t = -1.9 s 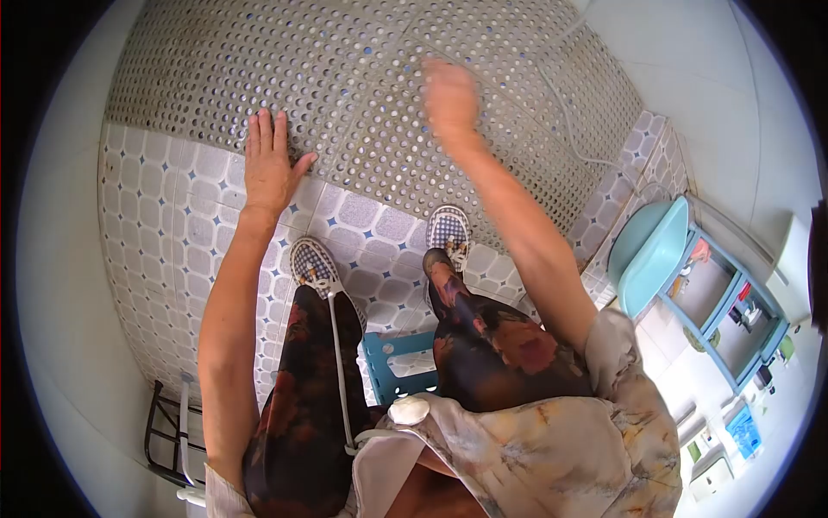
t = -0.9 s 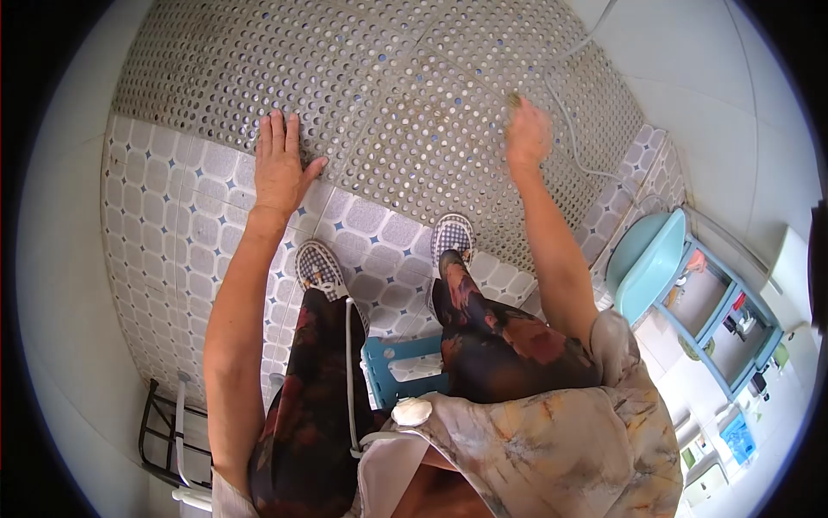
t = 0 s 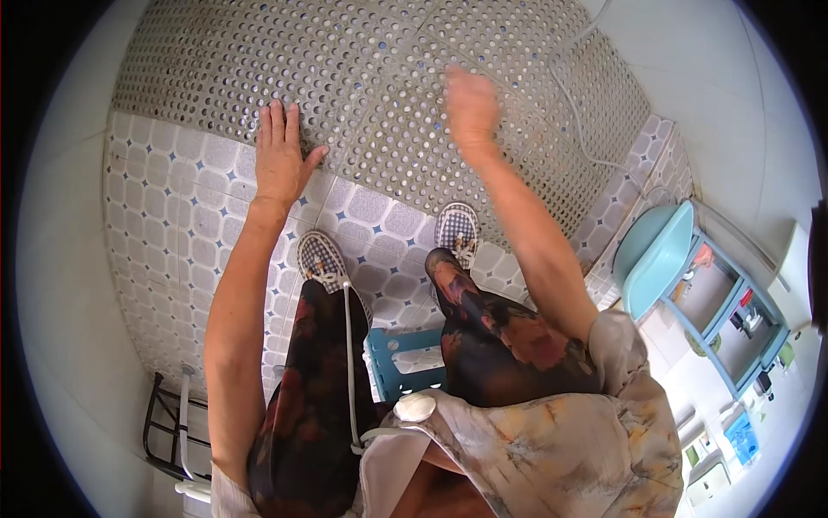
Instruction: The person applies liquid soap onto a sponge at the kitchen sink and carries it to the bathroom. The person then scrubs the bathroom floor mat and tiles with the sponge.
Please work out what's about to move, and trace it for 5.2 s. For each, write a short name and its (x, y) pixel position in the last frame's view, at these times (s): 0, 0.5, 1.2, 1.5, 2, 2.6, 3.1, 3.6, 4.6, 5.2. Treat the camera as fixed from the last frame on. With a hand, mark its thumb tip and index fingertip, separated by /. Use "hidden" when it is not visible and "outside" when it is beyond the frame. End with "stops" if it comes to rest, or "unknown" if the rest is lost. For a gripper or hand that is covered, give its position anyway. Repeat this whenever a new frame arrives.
small yellow-green scrubbing sponge: (454, 73) (520, 127) (490, 57) (348, 164) (365, 114) (380, 101) (490, 70) (503, 134) (563, 218) (479, 195)
right hand: (453, 88)/(450, 88) (510, 126)/(510, 123) (486, 70)/(482, 70) (373, 160)/(368, 156) (380, 124)/(375, 117) (396, 108)/(394, 108) (487, 65)/(485, 54) (505, 145)/(502, 134) (557, 219)/(560, 214) (476, 216)/(473, 203)

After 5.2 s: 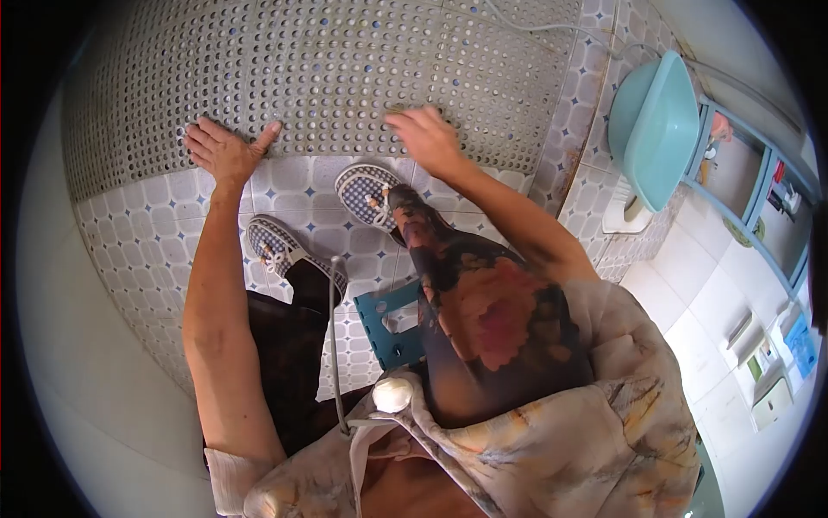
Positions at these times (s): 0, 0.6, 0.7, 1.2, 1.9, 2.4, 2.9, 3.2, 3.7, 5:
small yellow-green scrubbing sponge: (395, 114) (420, 101) (416, 148) (416, 96) (396, 136) (393, 52) (355, 92) (333, 118) (307, 106) (280, 142)
right hand: (402, 137)/(389, 125) (429, 105)/(429, 93) (423, 141)/(422, 129) (422, 106)/(422, 94) (400, 136)/(403, 128) (398, 62)/(401, 53) outside (344, 109)/(334, 105) (320, 95)/(323, 93) (300, 141)/(295, 135)

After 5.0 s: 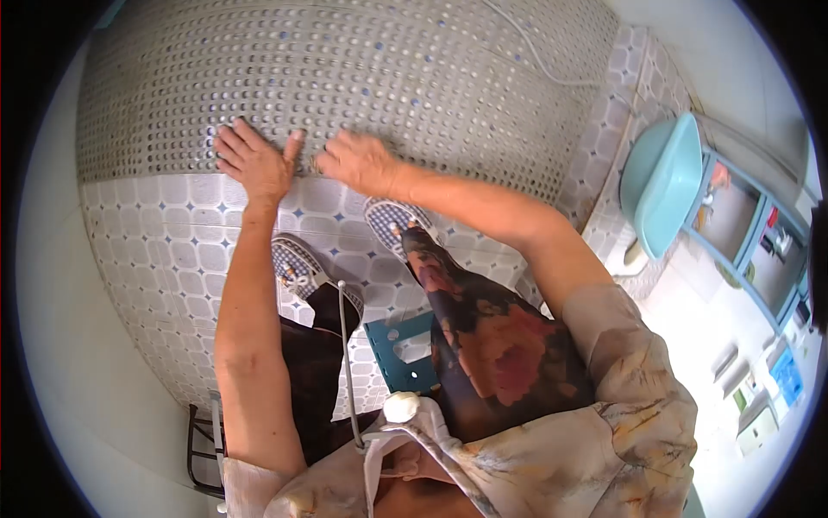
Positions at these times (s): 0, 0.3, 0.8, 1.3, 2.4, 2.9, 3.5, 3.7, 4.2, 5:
small yellow-green scrubbing sponge: (318, 163) (505, 151) (468, 138) (557, 172) (550, 108) (338, 6) outside outside outside outside
right hand: (339, 165)/(335, 159) (501, 161)/(508, 154) (465, 164)/(463, 144) (551, 183)/(562, 167) (538, 102)/(541, 106) (369, 22)/(346, 5) outside outside outside outside

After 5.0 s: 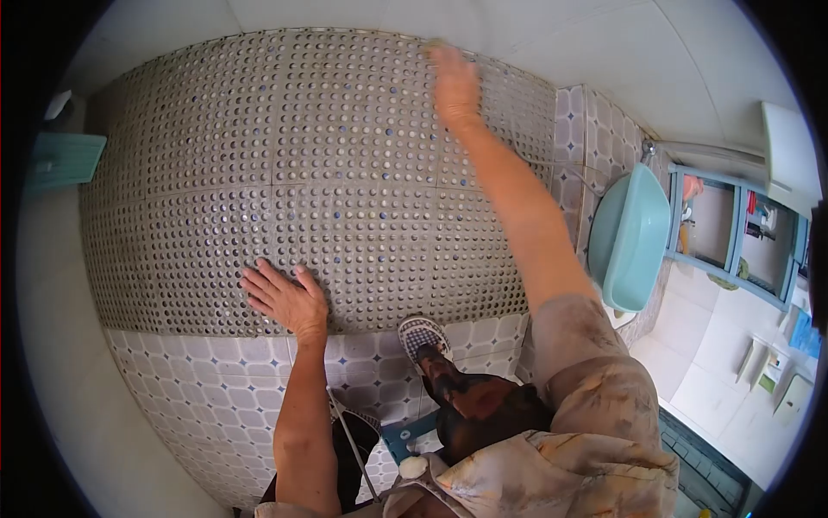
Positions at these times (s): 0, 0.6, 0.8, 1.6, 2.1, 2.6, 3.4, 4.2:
small yellow-green scrubbing sponge: (435, 49) (383, 59) (480, 61) (482, 91) (467, 156) (493, 113) (517, 95) (490, 158)
right hand: (445, 77)/(436, 55) (403, 82)/(387, 63) (478, 79)/(480, 60) (473, 111)/(474, 96) (472, 183)/(463, 164) (491, 130)/(492, 118) (518, 108)/(524, 97) (484, 194)/(481, 167)

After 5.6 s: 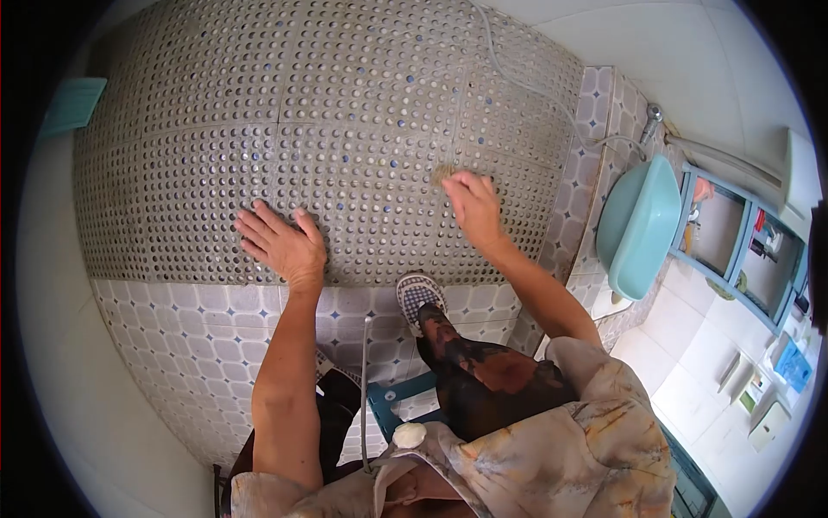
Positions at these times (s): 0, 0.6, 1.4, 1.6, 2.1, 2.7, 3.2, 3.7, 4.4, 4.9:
small yellow-green scrubbing sponge: (445, 175) (379, 164) (319, 111) outside outside (309, 31) (283, 176) (276, 172) (428, 184) (490, 84)
right hand: (453, 180)/(449, 171) (397, 169)/(384, 165) (345, 112)/(327, 111) (366, 4)/outside (355, 3)/outside (329, 37)/(317, 34) (305, 168)/(292, 167) (295, 169)/(286, 163) (441, 194)/(432, 183) (490, 92)/(493, 102)

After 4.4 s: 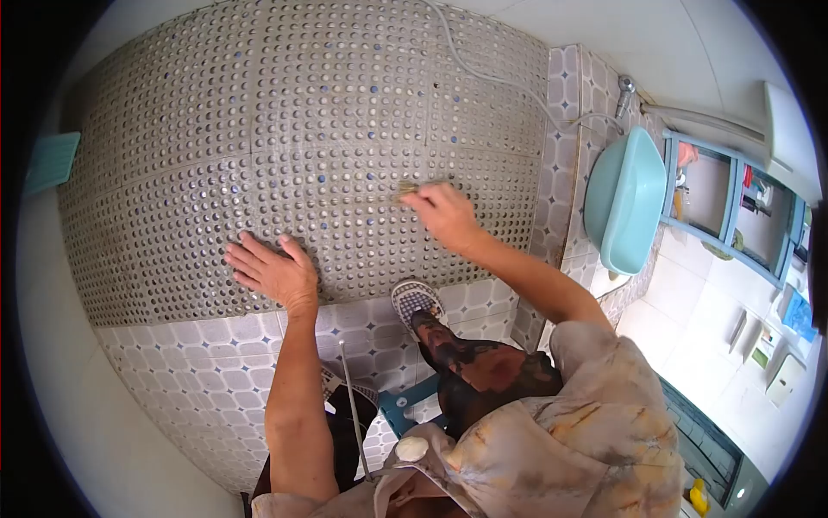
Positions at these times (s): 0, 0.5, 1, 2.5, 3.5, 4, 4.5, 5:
small yellow-green scrubbing sponge: (406, 192) (454, 82) (467, 55) (355, 156) (542, 74) (497, 199) (516, 156) (470, 155)
right hand: (420, 199)/(410, 190) (456, 90)/(460, 99) (459, 63)/(464, 66) (376, 167)/(362, 159) (537, 86)/(539, 85) (484, 220)/(493, 200) (509, 169)/(514, 162) (477, 169)/(479, 166)

